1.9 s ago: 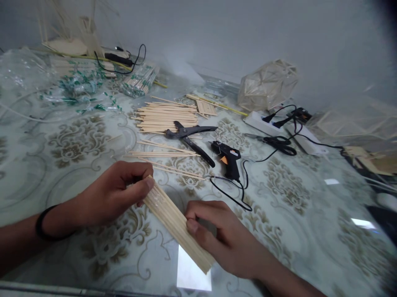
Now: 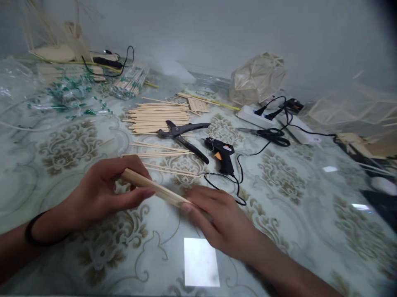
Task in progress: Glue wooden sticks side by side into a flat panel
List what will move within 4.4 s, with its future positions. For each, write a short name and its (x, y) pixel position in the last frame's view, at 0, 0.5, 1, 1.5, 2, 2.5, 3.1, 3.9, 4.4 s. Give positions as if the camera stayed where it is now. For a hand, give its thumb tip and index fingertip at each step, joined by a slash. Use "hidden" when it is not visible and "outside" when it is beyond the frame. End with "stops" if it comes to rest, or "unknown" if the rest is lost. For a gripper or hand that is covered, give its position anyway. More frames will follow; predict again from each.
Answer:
flat panel of glued wooden sticks: (163, 192) (161, 201) (162, 205) (161, 202) (161, 210) (160, 214) (164, 220) (161, 206) (166, 205)
left hand: (154, 190)/(148, 190) (154, 209)/(156, 206) (155, 205)/(160, 208) (148, 199)/(150, 207) (152, 204)/(147, 217) (157, 212)/(150, 223) (156, 213)/(144, 233) (155, 202)/(151, 208) (154, 194)/(162, 192)
right hand: (184, 205)/(185, 221) (175, 216)/(170, 198) (172, 216)/(174, 212) (175, 213)/(169, 207) (172, 219)/(169, 214) (170, 224)/(164, 217) (168, 225)/(156, 218) (175, 215)/(162, 214) (186, 203)/(208, 231)

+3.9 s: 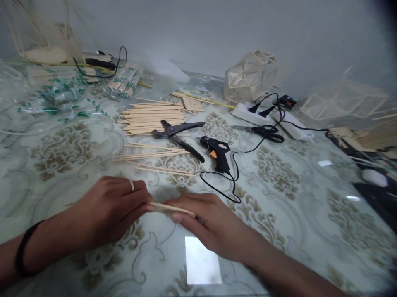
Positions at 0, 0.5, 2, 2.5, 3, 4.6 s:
flat panel of glued wooden sticks: (157, 207) (161, 206) (172, 188) (176, 195) (177, 197) (177, 198)
left hand: (150, 203)/(146, 209) (149, 195)/(157, 193) (150, 206)/(167, 176) unknown
right hand: (170, 215)/(158, 215) (180, 203)/(203, 230) (197, 171)/(198, 185) (204, 167)/(203, 164) (211, 159)/(210, 158) (203, 171)/(206, 144)

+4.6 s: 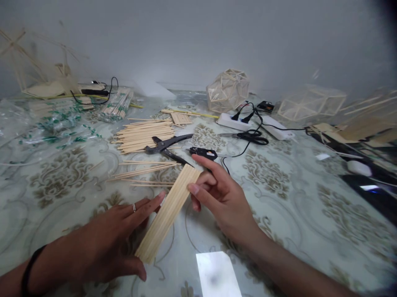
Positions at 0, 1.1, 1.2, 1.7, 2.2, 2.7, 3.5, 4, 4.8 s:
flat panel of glued wooden sticks: (169, 212) (121, 241) (111, 256) (100, 256) (89, 252) (86, 274) (91, 257) (99, 230) (93, 245)
black-handled cutting shears: (167, 147) (167, 147) (167, 147) (165, 148) (168, 158) (146, 226) (155, 222) (153, 213) (156, 225)
left hand: (142, 276)/(158, 198) (149, 218)/(146, 229) (149, 223)/(144, 233) (137, 211)/(134, 225) (124, 208)/(128, 222) (122, 242)/(129, 268) (118, 238)/(124, 266) (126, 225)/(133, 238) (118, 251)/(125, 247)
right hand: (189, 183)/(190, 158) (179, 161)/(175, 146) (180, 152)/(177, 141) (171, 150)/(169, 141) (163, 163)/(161, 151) (161, 205)/(140, 192) (159, 202)/(158, 209) (170, 205)/(151, 189) (172, 208)/(161, 204)

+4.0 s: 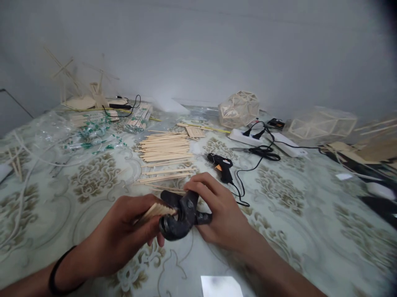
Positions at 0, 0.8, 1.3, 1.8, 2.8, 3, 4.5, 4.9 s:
flat panel of glued wooden sticks: (146, 221) (151, 230) (148, 223) (140, 236) (141, 269) (138, 264) (144, 243) (146, 227)
black-handled cutting shears: (187, 212) (189, 222) (195, 208) (188, 208) (185, 234) (185, 231) (210, 193) (187, 218)
left hand: (170, 218)/(169, 232) (170, 235)/(173, 235) (173, 225)/(175, 241) (167, 208)/(168, 230) (174, 238)/(172, 275) (172, 237)/(165, 272) (172, 216)/(172, 237) (169, 220)/(169, 236)
right hand: (196, 209)/(183, 193) (199, 211)/(190, 207) (194, 208)/(202, 219) (193, 208)/(182, 189) (189, 219)/(182, 217) (183, 210)/(189, 222) (194, 199)/(192, 200) (194, 215)/(181, 196)

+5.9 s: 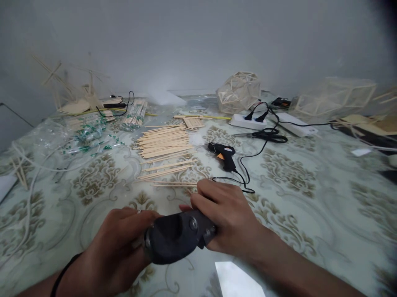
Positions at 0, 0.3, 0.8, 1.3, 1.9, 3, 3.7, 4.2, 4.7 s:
flat panel of glued wooden sticks: (139, 243) (148, 220) (139, 238) (139, 239) (134, 268) (138, 259) (145, 226) (160, 233) (142, 219)
black-handled cutting shears: (191, 230) (210, 188) (210, 172) (201, 179) (185, 223) (209, 194) (184, 215) (182, 231) (181, 235)
left hand: (166, 248)/(167, 249) (169, 211)/(173, 230) (166, 197)/(168, 214) (166, 197)/(166, 218) (175, 229)/(166, 260) (168, 224)/(169, 244) (165, 223)/(165, 235) (154, 234)/(161, 243) (164, 250)/(158, 237)
right hand: (186, 206)/(196, 219) (195, 192)/(201, 201) (195, 179)/(195, 185) (191, 187)/(190, 190) (190, 206)/(175, 195) (191, 190)/(200, 203) (190, 215)/(179, 203) (189, 226)/(179, 212) (188, 233)/(175, 217)

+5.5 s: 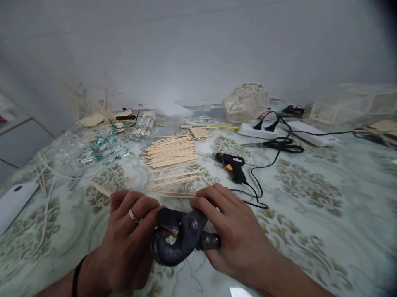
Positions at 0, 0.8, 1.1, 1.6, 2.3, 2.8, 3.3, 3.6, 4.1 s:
flat panel of glued wooden sticks: (133, 211) (142, 209) (155, 208) (161, 214) (155, 212) (172, 221) (185, 239) (187, 243) (181, 218)
black-handled cutting shears: (190, 233) (217, 209) (215, 195) (216, 201) (209, 200) (253, 190) (320, 193) (345, 207) (345, 207)
left hand: (153, 223)/(164, 226) (164, 217)/(167, 218) (159, 211)/(174, 211) (160, 218)/(172, 212) (181, 227)/(178, 206) (175, 219)/(178, 219) (184, 239)/(192, 239) (184, 245)/(192, 241) (170, 222)/(183, 222)
right hand: (204, 229)/(193, 217) (218, 205)/(208, 199) (204, 199)/(221, 217) (193, 207)/(219, 225) (186, 208)/(203, 227) (234, 194)/(239, 197) (314, 190)/(323, 180) (275, 196)/(275, 187) (202, 274)/(193, 266)

